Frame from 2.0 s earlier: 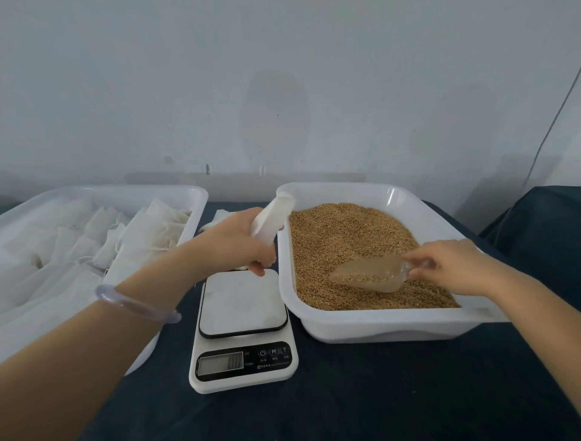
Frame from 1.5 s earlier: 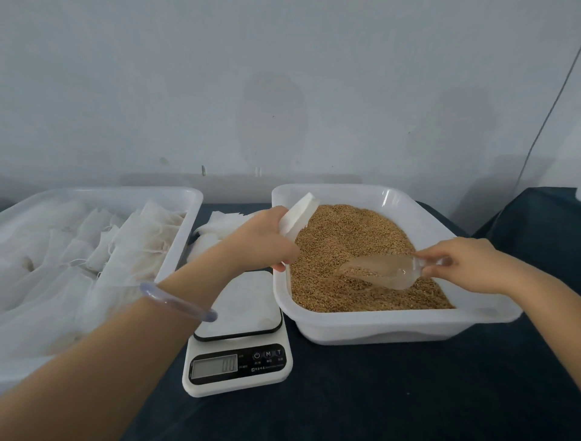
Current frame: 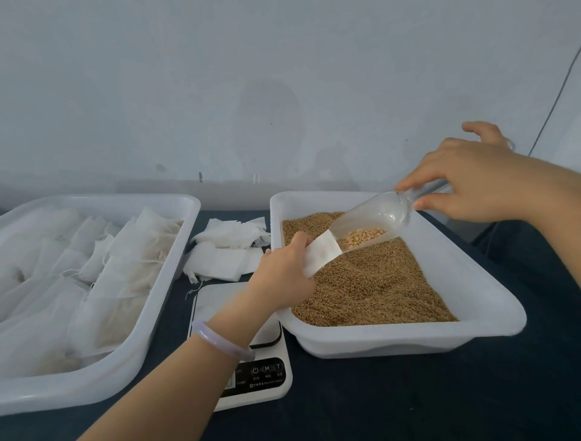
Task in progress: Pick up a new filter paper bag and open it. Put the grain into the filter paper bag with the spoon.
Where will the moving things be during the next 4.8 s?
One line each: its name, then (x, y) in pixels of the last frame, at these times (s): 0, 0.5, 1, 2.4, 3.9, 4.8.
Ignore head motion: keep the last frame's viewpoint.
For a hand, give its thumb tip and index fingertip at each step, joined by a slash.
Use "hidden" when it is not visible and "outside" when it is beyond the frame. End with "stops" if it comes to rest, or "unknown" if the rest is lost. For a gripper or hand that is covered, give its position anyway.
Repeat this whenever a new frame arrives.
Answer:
clear plastic scoop: (378, 219) (375, 221) (361, 261) (347, 288) stops
white filter paper bag: (318, 255) (314, 251) (278, 230) (217, 300) (219, 297) (210, 290)
left hand: (306, 273)/(312, 247) (309, 273)/(311, 245) (299, 255)/(292, 239) (221, 300)/(213, 297) (224, 277)/(232, 274) (239, 291)/(224, 271)
right hand: (408, 190)/(388, 180) (408, 205)/(391, 193) (385, 265)/(381, 254) (237, 295)/(251, 294) (236, 291)/(229, 273) (221, 273)/(227, 272)

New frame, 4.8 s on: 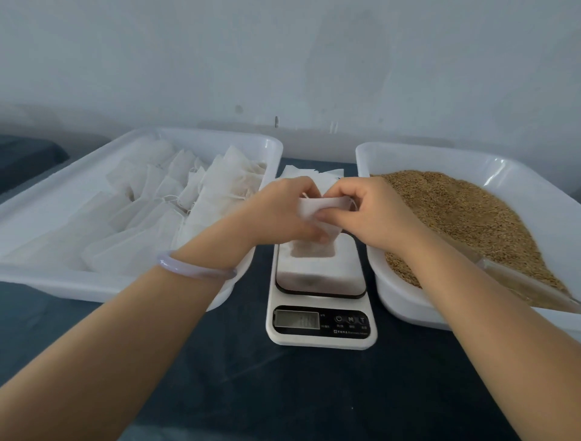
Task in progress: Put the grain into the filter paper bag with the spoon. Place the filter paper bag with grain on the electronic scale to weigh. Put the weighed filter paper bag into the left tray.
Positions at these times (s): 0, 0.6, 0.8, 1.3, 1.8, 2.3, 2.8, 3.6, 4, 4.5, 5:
white filter paper bag: (317, 227) (224, 162) (212, 198) (198, 249) (177, 255) (180, 257) (150, 248) stops
white filter paper bag: hidden hidden hidden hidden hidden hidden hidden hidden (294, 201) (348, 169) (309, 169)
left hand: (328, 237)/(316, 214) (238, 166)/(239, 165) (218, 203)/(222, 199) (209, 241)/(207, 228) (212, 237)/(202, 232) (201, 263)/(201, 252) (188, 235)/(176, 215) (295, 213)/(299, 222) (298, 217)/(303, 223) (339, 181)/(310, 202) (296, 145)/(301, 145)
right hand: (314, 215)/(322, 214) (304, 208)/(308, 195) (309, 208)/(310, 205) (295, 216)/(292, 218) (199, 239)/(226, 264) (310, 190)/(315, 207) (307, 191)/(308, 205) (296, 212)/(297, 206) (305, 204)/(306, 203) (349, 165)/(335, 177) (341, 194)/(328, 199)

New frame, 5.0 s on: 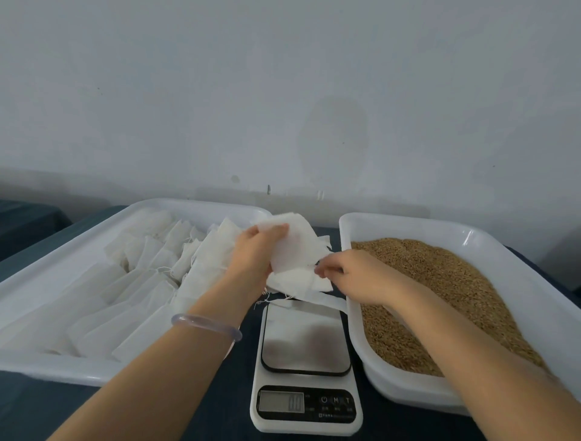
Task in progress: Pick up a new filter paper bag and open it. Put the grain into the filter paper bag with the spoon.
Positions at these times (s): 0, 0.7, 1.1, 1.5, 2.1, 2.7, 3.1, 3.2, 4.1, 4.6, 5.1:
clear plastic scoop: (409, 330) (409, 330) (409, 330) (409, 330) (409, 330) (409, 330) (409, 330) (409, 330) (418, 313) (424, 343) (458, 329)
white filter paper bag: (295, 247) (286, 247) (283, 252) (297, 264) (302, 281) (309, 284) (304, 290) (300, 296) (299, 274) (300, 273) (302, 269)
left hand: (283, 227)/(288, 226) (283, 239)/(289, 236) (287, 248)/(288, 241) (304, 260)/(306, 254) (316, 280)/(313, 268) (305, 318)/(317, 307) (327, 307)/(330, 285) (326, 311)/(326, 291) (324, 289)/(318, 276) (326, 291)/(321, 268) (328, 289)/(321, 260)
right hand: (325, 269)/(314, 273) (319, 257)/(310, 256) (311, 266)/(302, 243) (299, 249)/(294, 232) (310, 268)/(320, 266) (317, 267)/(329, 277) (315, 276)/(317, 282) (312, 279)/(314, 286) (443, 329)/(446, 316) (450, 353)/(441, 336) (495, 338)/(476, 314)

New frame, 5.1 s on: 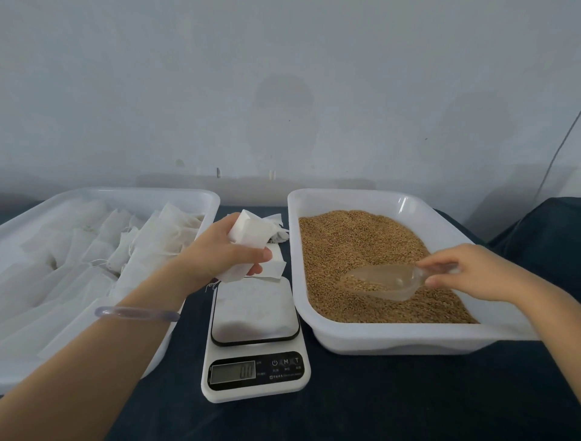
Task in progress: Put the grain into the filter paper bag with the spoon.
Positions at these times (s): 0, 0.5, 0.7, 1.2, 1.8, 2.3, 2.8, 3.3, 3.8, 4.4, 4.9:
clear plastic scoop: (390, 281) (398, 259) (417, 228) (413, 228) (399, 228) (392, 216) (380, 275) (388, 280) (405, 251) (390, 217) (398, 214)
white filter paper bag: (245, 243) (336, 236) (344, 241) (343, 255) (347, 260) (343, 255) (332, 248) (331, 248) (334, 251) (339, 258) (329, 251)
left hand: (272, 260)/(265, 233) (355, 264)/(337, 231) (363, 264)/(346, 235) (362, 273)/(341, 247) (364, 275)/(342, 254) (361, 266)/(339, 248) (352, 257)/(333, 242) (350, 256)/(333, 243) (353, 262)/(335, 242) (358, 267)/(335, 244) (356, 258)/(334, 241)
right hand: (421, 285)/(407, 267) (432, 262)/(420, 246) (460, 229)/(445, 216) (452, 215)/(436, 203) (433, 202)/(415, 189) (430, 196)/(413, 179) (404, 266)/(392, 249) (414, 277)/(401, 259) (444, 247)/(434, 232) (432, 194)/(413, 179) (440, 201)/(432, 184)

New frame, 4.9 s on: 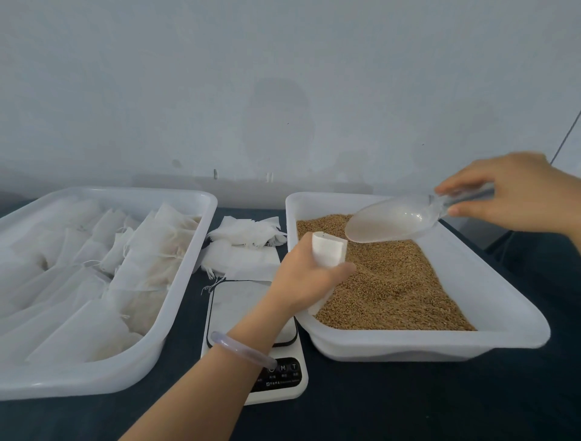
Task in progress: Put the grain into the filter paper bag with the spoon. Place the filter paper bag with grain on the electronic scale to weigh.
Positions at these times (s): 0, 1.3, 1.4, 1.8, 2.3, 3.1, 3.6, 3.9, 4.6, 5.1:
clear plastic scoop: (398, 219) (385, 227) (381, 223) (389, 231) (371, 290) (390, 300) stops
white filter paper bag: (328, 256) (334, 263) (333, 262) (333, 262) (324, 268) (244, 272) (246, 284) (245, 285) (252, 286) (251, 295)
left hand: (355, 263)/(333, 245) (352, 276)/(332, 252) (352, 275)/(333, 251) (350, 274)/(330, 253) (342, 255)/(333, 255) (261, 251)/(235, 257) (251, 247)/(237, 266) (255, 239)/(250, 264) (238, 283)/(232, 283) (240, 294)/(241, 292)
right hand: (439, 207)/(431, 190) (430, 211)/(414, 195) (424, 205)/(413, 190) (429, 235)/(419, 218) (367, 271)/(361, 260) (256, 265)/(261, 268) (270, 261)/(248, 258) (250, 281)/(245, 261) (251, 298)/(266, 289) (252, 299)/(265, 290)

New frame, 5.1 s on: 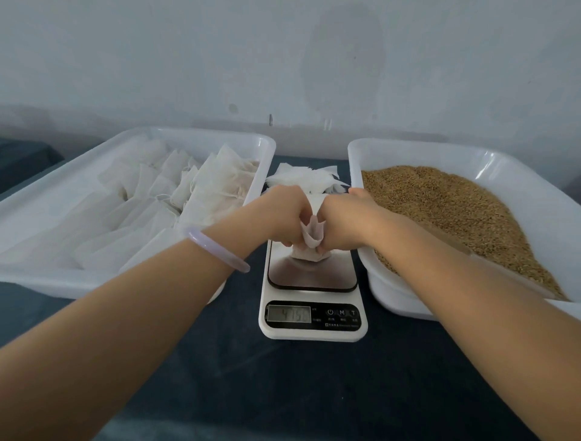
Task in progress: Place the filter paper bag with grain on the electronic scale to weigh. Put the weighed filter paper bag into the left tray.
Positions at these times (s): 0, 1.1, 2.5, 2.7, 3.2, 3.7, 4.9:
clear plastic scoop: (468, 254) (468, 254) (468, 254) (468, 254) (468, 254) (440, 244) (519, 211)
white filter paper bag: (311, 240) (317, 230) (316, 221) (314, 222) (328, 200) (308, 189) (309, 193)
left hand: (300, 238)/(302, 235) (315, 222)/(314, 210) (322, 210)/(300, 207) (324, 210)/(301, 211) (329, 235)/(334, 219) (331, 220)/(319, 209) (325, 227)/(320, 212)
right hand: (312, 244)/(327, 236) (322, 220)/(310, 204) (314, 191)/(325, 197) (314, 184)/(334, 214) (354, 153)/(352, 184) (469, 267)/(479, 261) (558, 219)/(558, 206)

